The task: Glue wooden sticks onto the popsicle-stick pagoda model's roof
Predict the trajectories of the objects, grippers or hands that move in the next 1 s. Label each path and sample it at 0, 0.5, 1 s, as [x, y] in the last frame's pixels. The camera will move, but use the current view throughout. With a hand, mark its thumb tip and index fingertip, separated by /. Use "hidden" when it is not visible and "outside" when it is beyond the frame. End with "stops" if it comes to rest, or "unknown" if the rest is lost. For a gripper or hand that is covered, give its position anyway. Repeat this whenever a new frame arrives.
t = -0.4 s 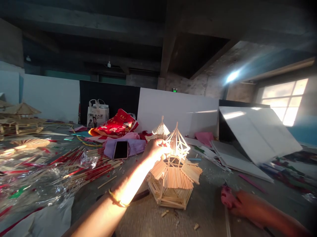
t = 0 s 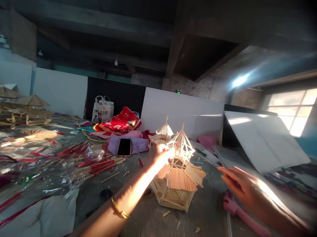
right hand: [225, 181]/[219, 171] [188, 156]/[176, 147] [186, 156]/[176, 149]

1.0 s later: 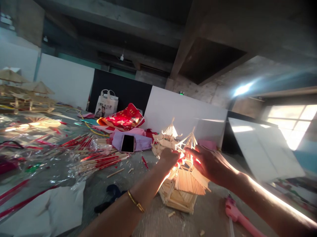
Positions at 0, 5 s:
short wooden stick: [181, 154] [182, 142]
left hand: [183, 155]/[183, 160] [181, 142]/[182, 140]

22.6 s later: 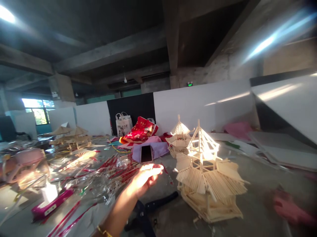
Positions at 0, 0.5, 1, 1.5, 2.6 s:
left hand: [159, 169]/[162, 169] [201, 155]/[196, 155] [207, 155]/[197, 156] [207, 155]/[195, 155] [204, 156]/[195, 156]

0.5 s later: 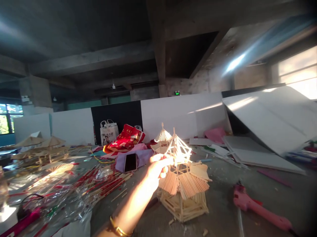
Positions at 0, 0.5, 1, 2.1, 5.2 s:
pink hot glue gun: [253, 206] [253, 206] [253, 206] [253, 206] [201, 168]
short wooden stick: [169, 157] [172, 157] [172, 156] [171, 156] [159, 172]
left hand: [174, 160]/[171, 160] [179, 159]/[171, 161] [179, 160]/[170, 160] [177, 160]/[170, 161] [158, 175]/[159, 174]

